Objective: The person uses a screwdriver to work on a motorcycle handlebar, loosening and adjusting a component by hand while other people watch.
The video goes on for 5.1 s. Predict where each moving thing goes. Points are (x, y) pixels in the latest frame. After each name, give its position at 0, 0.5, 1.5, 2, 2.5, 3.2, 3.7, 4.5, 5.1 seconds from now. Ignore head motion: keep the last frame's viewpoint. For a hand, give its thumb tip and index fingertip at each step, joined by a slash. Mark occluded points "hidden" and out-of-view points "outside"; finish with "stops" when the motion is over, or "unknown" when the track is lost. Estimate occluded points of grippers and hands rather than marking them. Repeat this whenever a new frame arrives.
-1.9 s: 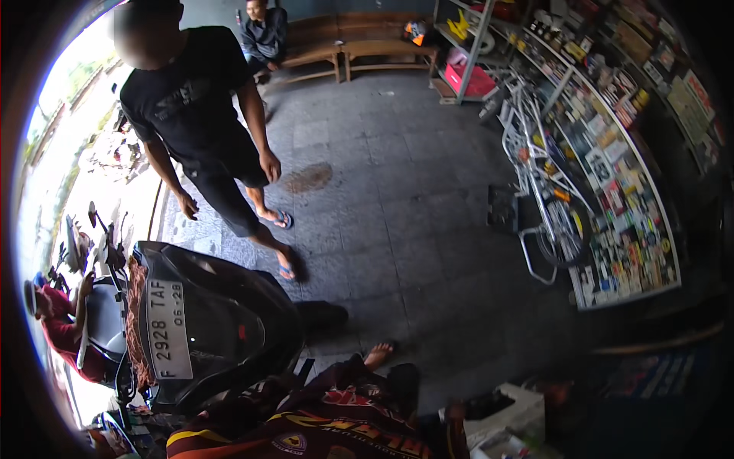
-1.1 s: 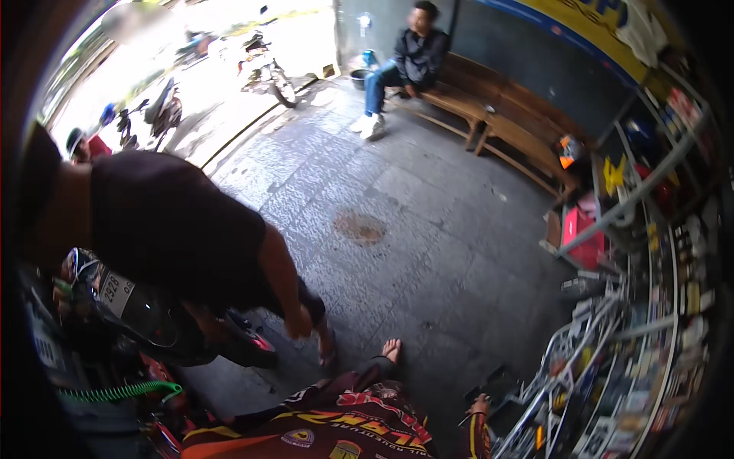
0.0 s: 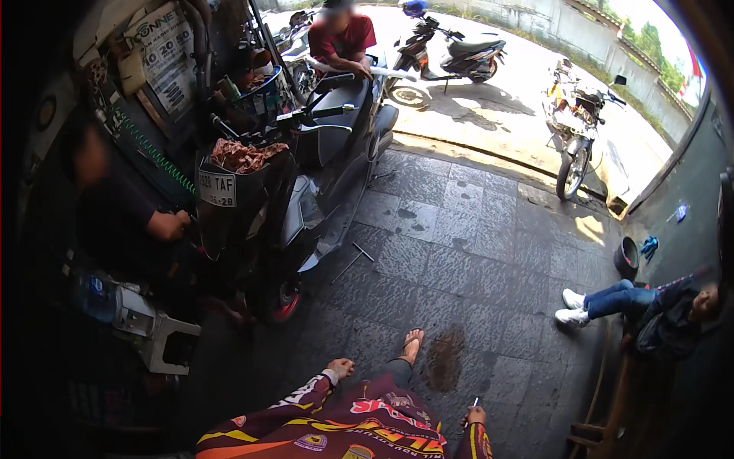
red and black handled screwdriver: (475, 406) (422, 283) (272, 415) (205, 357) (168, 313) hidden hidden (312, 398) (417, 286)
left hand: (351, 361)/(353, 364) (410, 282)/(405, 276) (311, 417)/(310, 416) (241, 388)/(244, 390) (181, 325)/(184, 328) (178, 298)/(182, 300) (193, 304)/(196, 307) (279, 351)/(289, 356) (360, 242)/(372, 240)
right hand: (470, 407)/(466, 409) (421, 286)/(422, 286) (254, 349)/(260, 347) (214, 304)/(217, 302) (190, 242)/(188, 240) (171, 246)/(171, 239) (232, 365)/(243, 378) (305, 397)/(314, 403) (419, 294)/(421, 299)

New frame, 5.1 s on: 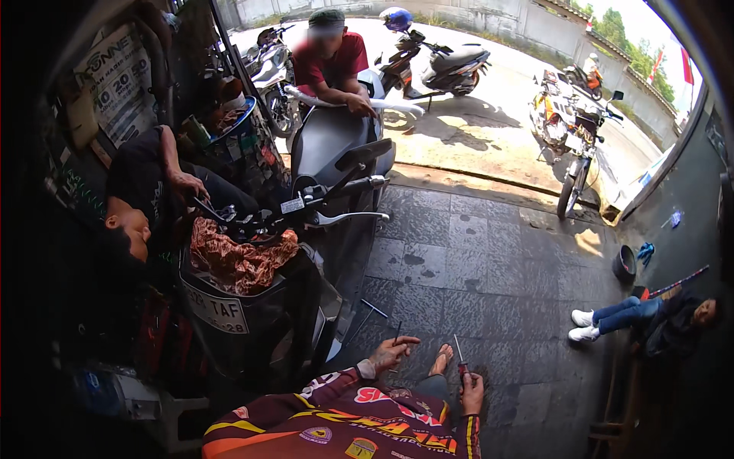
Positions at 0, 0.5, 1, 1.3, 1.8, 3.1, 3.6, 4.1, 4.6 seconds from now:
red and black handled screwdriver: (462, 365) (478, 232) (425, 203) (417, 201) (414, 198) (416, 197) stops
L-shaped metal hex key: (398, 334) (437, 242) (393, 211) (389, 211) (386, 211) (390, 208) (388, 211) (391, 210) (395, 213)
left hand: (406, 343)/(417, 336) (444, 235)/(455, 241) (395, 199)/(396, 196) (393, 201)/(390, 199) (390, 200)/(385, 200) (388, 202)/(389, 199) (395, 204)/(403, 203) (395, 201)/(404, 201) (377, 209)/(376, 206)
right hand: (467, 375)/(467, 376) (489, 240)/(489, 235) (442, 204)/(438, 197) (436, 200)/(429, 193) (432, 196)/(423, 190) (426, 187)/(418, 195) (434, 198)/(416, 196) (433, 191)/(426, 199) (446, 200)/(427, 190)

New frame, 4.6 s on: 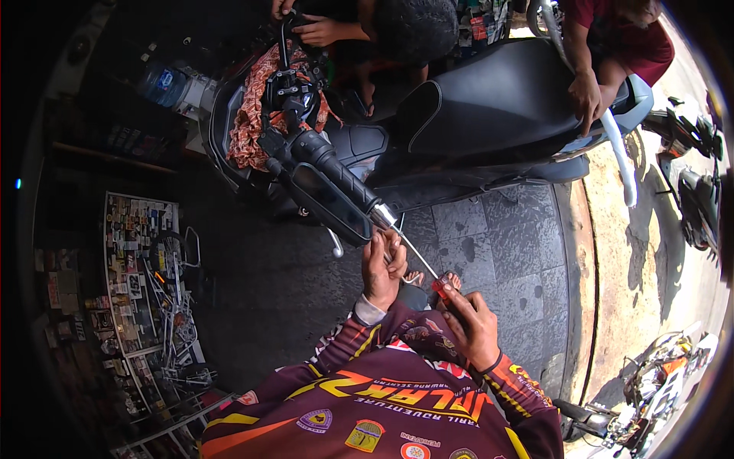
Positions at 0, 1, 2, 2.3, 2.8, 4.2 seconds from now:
red and black handled screwdriver: (437, 281) (433, 276) (429, 282) (418, 263) (431, 278) (440, 279)
L-shaped metal hex key: (385, 255) (342, 207) hidden hidden (384, 250) (406, 268)
chrome bar-end weight: (382, 216) (383, 218) (380, 223) (376, 220) (376, 218) (401, 224)
left hand: (374, 230)/(396, 220) (355, 199)/(381, 204) (353, 201)/(376, 205) (350, 200)/(374, 202) (395, 243)/(413, 240) (388, 230)/(397, 213)
right hand: (445, 317)/(447, 288) (441, 301)/(437, 272) (433, 290)/(423, 264) (437, 293)/(432, 259) (441, 287)/(432, 265) (452, 296)/(450, 285)

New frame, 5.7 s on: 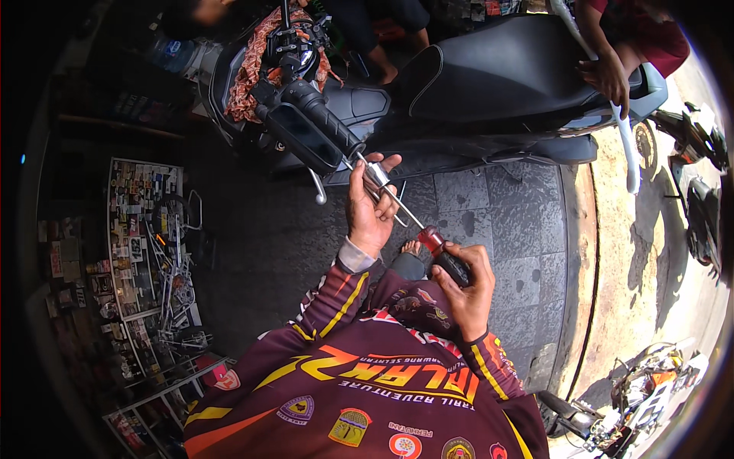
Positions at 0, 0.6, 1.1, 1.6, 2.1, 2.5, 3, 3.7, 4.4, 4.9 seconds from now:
red and black handled screwdriver: (424, 232) (421, 235) (422, 236) (418, 237) (423, 239) (418, 238) (412, 242) stops
L-shaped metal hex key: (377, 200) (346, 165) (348, 166) (371, 193) (346, 174) (344, 175) (337, 179) (360, 197) stops
chrome bar-end weight: (377, 176) (375, 172) (379, 172) (379, 176) hidden hidden hidden (362, 180) stops
left hand: (358, 163)/(378, 157) (357, 162)/(377, 159) (358, 161)/(380, 157) (372, 162)/(385, 160) (375, 160)/(379, 162) (367, 156)/(379, 161) (360, 157)/(371, 163) (357, 159)/(368, 167) (356, 166)/(378, 163) (341, 163)/(375, 173)
right hand: (437, 268)/(450, 248) (435, 264)/(440, 242) (430, 267)/(445, 241) (446, 244)/(432, 251) (435, 278)/(447, 245) (438, 263)/(443, 245) (425, 263)/(431, 248) (419, 277)/(433, 240) (421, 276)/(434, 249) (416, 273)/(426, 249)

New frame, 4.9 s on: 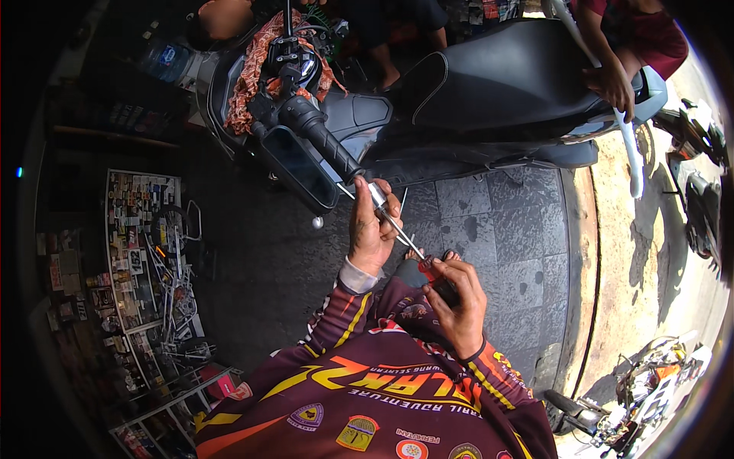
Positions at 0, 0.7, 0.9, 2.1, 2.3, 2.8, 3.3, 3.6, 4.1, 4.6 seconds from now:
red and black handled screwdriver: (423, 262) (420, 264) (426, 261) (406, 269) (412, 265) (412, 274) (410, 253) (420, 264) (412, 265) (402, 253)
L-shaped metal hex key: (374, 215) (406, 238) (411, 235) hidden hidden (312, 168) (322, 173) (313, 160) (308, 163) (377, 255)
chrome bar-end weight: (375, 195) (378, 197) (375, 197) (359, 192) (356, 192) (362, 196) stops
left hand: (351, 180)/(386, 189) (355, 178)/(389, 191) (352, 174)/(387, 187) (335, 177)/(377, 183) (317, 171)/(365, 171) (343, 156)/(351, 168) (344, 147)/(351, 160) (343, 147)/(348, 159) (338, 150)/(346, 160) (396, 241)/(413, 246)
right hand: (429, 289)/(439, 266) (436, 271)/(438, 256) (439, 298)/(455, 266) (419, 304)/(426, 272) (417, 296)/(422, 261) (423, 289)/(418, 264) (424, 284)/(416, 249) (426, 273)/(415, 248) (422, 266)/(401, 251) (406, 282)/(415, 244)

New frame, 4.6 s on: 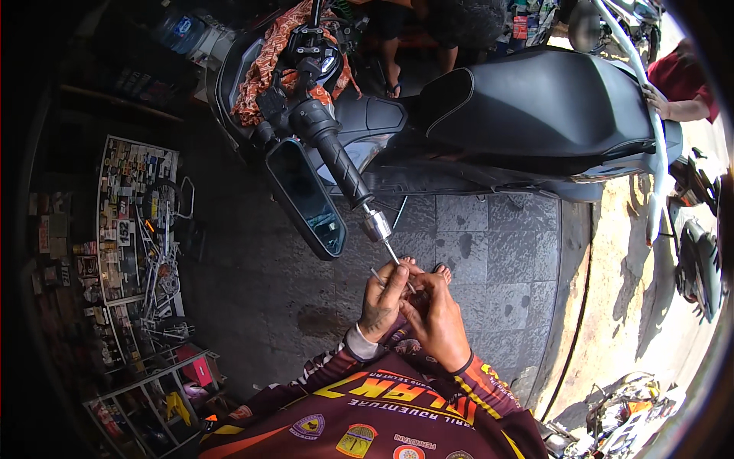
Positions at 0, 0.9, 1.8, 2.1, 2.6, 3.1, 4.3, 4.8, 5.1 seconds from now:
red and black handled screwdriver: (405, 279) (409, 306) (404, 295) (408, 301) (405, 300) (399, 306) (405, 307) (396, 308) (392, 311)
L-shaped metal hex key: (380, 278) (321, 185) (309, 163) (310, 163) (341, 227) (347, 235) (328, 200) (324, 204) (320, 204)
chrome bar-end weight: (377, 226) (377, 226) (377, 226) (377, 226) (363, 218) (367, 215) (361, 215) (353, 206) (349, 208)
left hand: (401, 267)/(417, 272) (342, 170)/(360, 181) (339, 152)/(347, 160) (332, 155)/(347, 162) (345, 224)/(382, 229) (348, 224)/(384, 230) (351, 188)/(366, 190) (351, 195)/(363, 191) (341, 195)/(360, 193)
right hand: (405, 308)/(420, 272) (411, 335)/(418, 303) (406, 324)/(408, 287) (414, 310)/(403, 283) (414, 307)/(424, 296) (401, 340)/(417, 307) (397, 334)/(413, 296) (400, 334)/(399, 303) (407, 321)/(388, 293)

